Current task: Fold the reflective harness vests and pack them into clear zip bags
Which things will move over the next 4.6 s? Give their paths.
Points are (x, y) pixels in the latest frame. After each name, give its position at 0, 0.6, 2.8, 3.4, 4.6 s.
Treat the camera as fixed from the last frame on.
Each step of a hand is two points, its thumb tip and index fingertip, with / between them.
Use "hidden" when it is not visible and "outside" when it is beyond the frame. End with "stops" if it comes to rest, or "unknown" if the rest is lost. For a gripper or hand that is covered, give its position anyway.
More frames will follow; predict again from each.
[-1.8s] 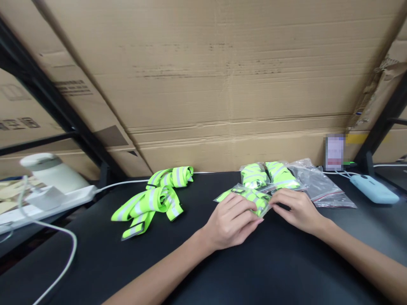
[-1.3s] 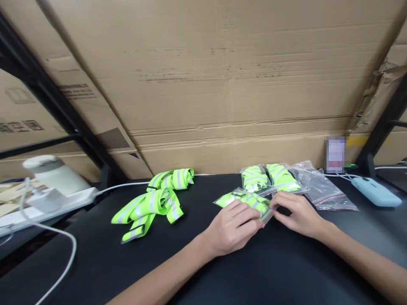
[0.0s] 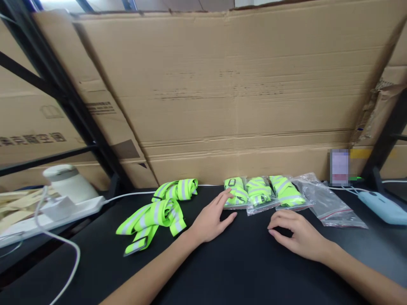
neon reflective harness vest: (178, 190) (166, 191) (286, 223) (277, 227) (252, 197)
left hand: (235, 213)/(235, 199) (204, 190)/(201, 184) (268, 257)/(271, 221) (256, 211)/(252, 213) (248, 198)/(247, 199)
right hand: (273, 231)/(270, 233) (283, 214)/(279, 212) (281, 217)/(274, 210) (289, 206)/(283, 188) (255, 233)/(255, 246)

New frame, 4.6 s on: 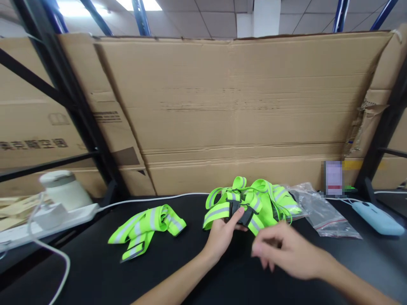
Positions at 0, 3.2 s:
neon reflective harness vest: (249, 206) (256, 168)
left hand: (246, 207)/(244, 208) (229, 135)/(215, 149)
right hand: (252, 241)/(252, 255) (289, 149)/(296, 151)

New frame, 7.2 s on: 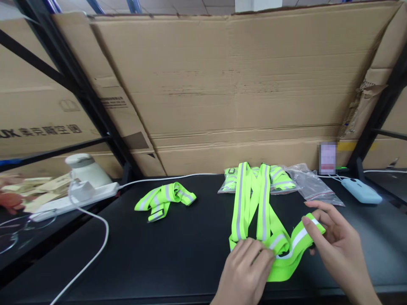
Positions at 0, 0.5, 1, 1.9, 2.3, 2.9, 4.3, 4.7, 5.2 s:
neon reflective harness vest: (258, 229) (256, 227) (255, 227) (260, 221) (258, 229) (252, 220) (259, 220) stops
left hand: (269, 256)/(273, 260) (270, 261)/(276, 260) (262, 262)/(264, 235) (294, 269)/(292, 242) (278, 274)/(274, 246) (285, 297)/(276, 260) (241, 250)/(252, 240) (240, 247)/(249, 238) (242, 243)/(255, 237)
right hand: (303, 217)/(306, 204) (291, 211)/(294, 200) (271, 217)/(271, 209) (309, 213)/(316, 208) (291, 217)/(296, 209) (254, 227)/(250, 220) (285, 249)/(269, 234) (278, 250)/(266, 234) (286, 250)/(270, 239)

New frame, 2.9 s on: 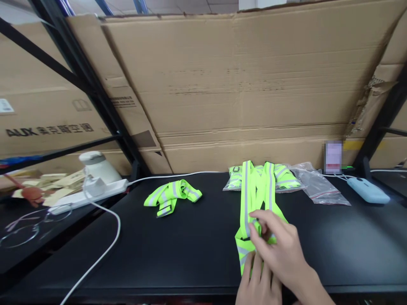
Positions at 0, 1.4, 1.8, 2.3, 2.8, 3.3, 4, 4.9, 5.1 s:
neon reflective harness vest: (257, 216) (264, 217) (264, 215) (265, 214) (267, 211) (265, 210) (264, 224) (265, 226) (265, 227)
left hand: (290, 291)/(280, 255) (246, 244)/(257, 235) (245, 241)/(255, 233) (248, 238)/(260, 232) (245, 230)/(262, 220) (251, 237)/(257, 228) (254, 229)/(248, 238) (252, 233)/(252, 242) (253, 234)/(253, 241)
right hand: (260, 222)/(256, 216) (289, 245)/(274, 230) (283, 246)/(271, 230) (291, 246)/(275, 235) (287, 240)/(272, 227) (284, 235)/(274, 226) (283, 229)/(284, 226) (284, 244)/(288, 238) (294, 243)/(296, 243)

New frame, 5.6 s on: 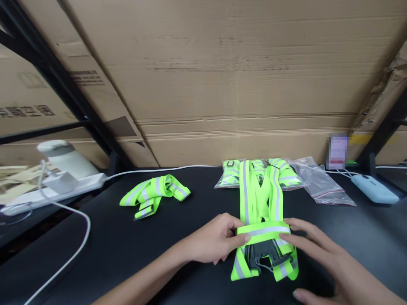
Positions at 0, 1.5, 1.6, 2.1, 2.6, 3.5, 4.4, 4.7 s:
neon reflective harness vest: (264, 230) (262, 218) (261, 221) (262, 229) (263, 228) (261, 237) (262, 225) (260, 219)
left hand: (253, 238)/(244, 249) (251, 229)/(246, 237) (252, 229)/(246, 237) (246, 225)/(247, 224) (248, 250)/(254, 228) (246, 226)/(253, 216) (250, 223)/(243, 233) (252, 211)/(242, 221)
right hand: (304, 276)/(282, 237) (280, 236)/(272, 227) (278, 233)/(275, 235) (279, 234)/(276, 233) (286, 252)/(273, 233) (277, 228)/(275, 225) (280, 222)/(287, 236) (274, 209)/(294, 223)

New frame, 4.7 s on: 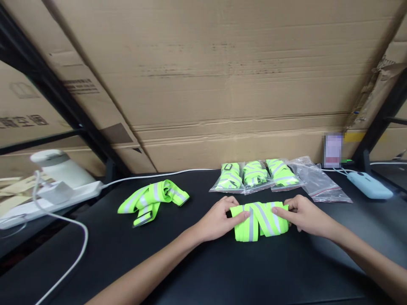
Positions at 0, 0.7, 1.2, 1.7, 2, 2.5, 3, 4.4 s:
neon reflective harness vest: (259, 220) (262, 224) (263, 235) (266, 233) (272, 238) (270, 231) (273, 210) (275, 219)
empty clear zip bag: (313, 179) (313, 179) (313, 179) (313, 179) (313, 179) (313, 179) (313, 179) (255, 170)
left hand: (251, 212)/(242, 223) (250, 229)/(250, 215) (251, 251)/(249, 226) (250, 244)/(252, 206) (257, 232)/(252, 205) (255, 219)/(252, 197) (281, 185)/(284, 178) (249, 192)/(256, 187)
right hand: (272, 209)/(292, 222) (269, 215)/(271, 216) (275, 230)/(282, 230) (279, 239)/(262, 208) (291, 273)/(251, 216) (281, 254)/(254, 209) (272, 226)/(263, 199) (284, 238)/(265, 211)

